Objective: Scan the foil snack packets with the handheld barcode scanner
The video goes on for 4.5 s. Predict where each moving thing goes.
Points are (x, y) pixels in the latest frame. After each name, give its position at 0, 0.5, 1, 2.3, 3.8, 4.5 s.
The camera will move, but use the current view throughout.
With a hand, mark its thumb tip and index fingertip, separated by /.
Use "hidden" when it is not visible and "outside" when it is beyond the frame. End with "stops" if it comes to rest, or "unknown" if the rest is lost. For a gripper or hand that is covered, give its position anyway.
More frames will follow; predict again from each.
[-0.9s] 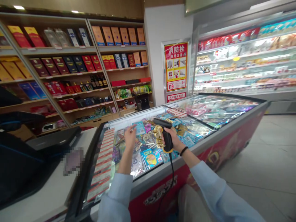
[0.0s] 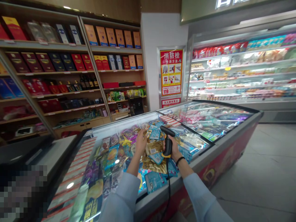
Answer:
black and yellow barcode scanner: (168, 141) (173, 142) (174, 142) (174, 141) (156, 143) (136, 145)
gold foil snack packet: hidden (152, 149) (151, 150) (144, 133) (126, 127) (107, 131)
left hand: (147, 135)/(147, 131) (147, 141)/(145, 141) (151, 144)/(145, 143) (139, 134)/(138, 129) (119, 135)/(118, 129) (94, 140)/(92, 133)
right hand: (169, 135)/(165, 138) (173, 136)/(169, 139) (176, 135)/(171, 138) (174, 136)/(170, 138) (152, 141)/(152, 144) (132, 141)/(132, 145)

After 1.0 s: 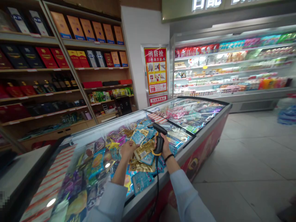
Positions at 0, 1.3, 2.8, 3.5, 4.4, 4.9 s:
black and yellow barcode scanner: (160, 139) (159, 138) (141, 143) (119, 149) (73, 179) (79, 176)
gold foil snack packet: (140, 150) (131, 134) (111, 130) (89, 136) (47, 181) (49, 181)
left hand: (138, 144)/(132, 143) (124, 135)/(123, 130) (102, 140)/(101, 133) (70, 150)/(67, 142) (19, 195)/(14, 194) (23, 195)/(15, 198)
right hand: (161, 132)/(157, 136) (160, 133)/(156, 135) (137, 141)/(138, 144) (113, 145)/(115, 149) (71, 168)/(69, 178) (72, 168)/(76, 174)

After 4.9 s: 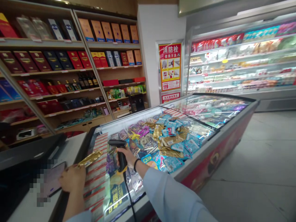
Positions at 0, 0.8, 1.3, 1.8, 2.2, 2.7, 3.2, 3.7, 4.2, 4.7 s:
black and yellow barcode scanner: (120, 154) (138, 141) (180, 127) (182, 129) (183, 129) (183, 133) (183, 134) (185, 133) (182, 131) (134, 150)
gold foil snack packet: (90, 159) (79, 168) (91, 161) stops
gold foil snack packet: (158, 131) (158, 131) (158, 131) (158, 131) (157, 130) (152, 123) (148, 123) (147, 125) (136, 130) (82, 153)
left hand: (81, 164)/(75, 166) (92, 143)/(95, 141) (142, 129)/(142, 129) (154, 132)/(151, 131) (158, 136)/(153, 135) (149, 126)/(145, 126) (143, 125)/(140, 124) (144, 127)/(141, 127) (134, 131)/(130, 134) (74, 162)/(63, 165)
right hand: (116, 148)/(117, 153) (136, 135)/(134, 138) (178, 122)/(175, 124) (181, 125)/(178, 127) (182, 125)/(179, 127) (181, 128)/(178, 130) (180, 131)/(177, 132) (183, 129)/(179, 131) (181, 125)/(176, 127) (131, 146)/(129, 149)

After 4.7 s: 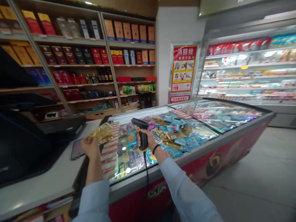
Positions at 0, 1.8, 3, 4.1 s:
black and yellow barcode scanner: (142, 134) (136, 140) (184, 125) (185, 125)
gold foil snack packet: (102, 131) (112, 137) (109, 138) (109, 138)
left hand: (97, 136)/(89, 137) (114, 132)/(113, 132) (167, 133)/(165, 131) (170, 132)/(169, 133)
right hand: (141, 130)/(139, 133) (134, 136)/(132, 138) (184, 122)/(183, 124) (186, 122)/(183, 123)

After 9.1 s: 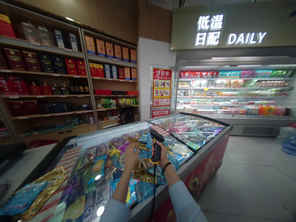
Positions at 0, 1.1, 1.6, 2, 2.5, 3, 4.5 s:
black and yellow barcode scanner: (157, 147) (163, 149) (166, 148) (166, 149) (166, 148) (160, 152) (122, 157)
blue foil snack packet: hidden (145, 139) (145, 139) (144, 139) (145, 140) (136, 134) (68, 147)
left hand: (137, 148)/(138, 147) (146, 145)/(145, 146) (147, 145)/(145, 146) (148, 146)/(145, 146) (144, 144)/(141, 144) (133, 140)/(132, 138) (62, 157)/(63, 153)
right hand: (157, 140)/(153, 141) (164, 144)/(161, 145) (167, 144)/(164, 146) (167, 144)/(164, 146) (167, 144)/(164, 146) (159, 147)/(156, 148) (122, 153)/(118, 154)

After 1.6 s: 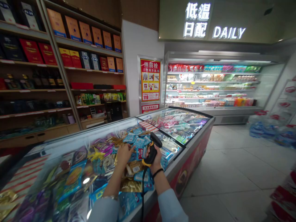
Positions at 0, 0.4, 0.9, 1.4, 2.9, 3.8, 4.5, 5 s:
black and yellow barcode scanner: (153, 149) (152, 150) (153, 150) (145, 156) (93, 173) outside outside (18, 217)
blue foil snack packet: (130, 139) (129, 141) (130, 142) (118, 136) (5, 168) outside outside outside
left hand: (133, 146)/(130, 148) (134, 147)/(130, 148) (128, 146)/(125, 147) (115, 144)/(113, 142) outside outside outside outside
right hand: (154, 145)/(151, 147) (154, 145)/(151, 147) (154, 145)/(151, 147) (144, 150)/(141, 151) (93, 167)/(87, 169) outside (3, 212)/outside (20, 199)/(8, 216)

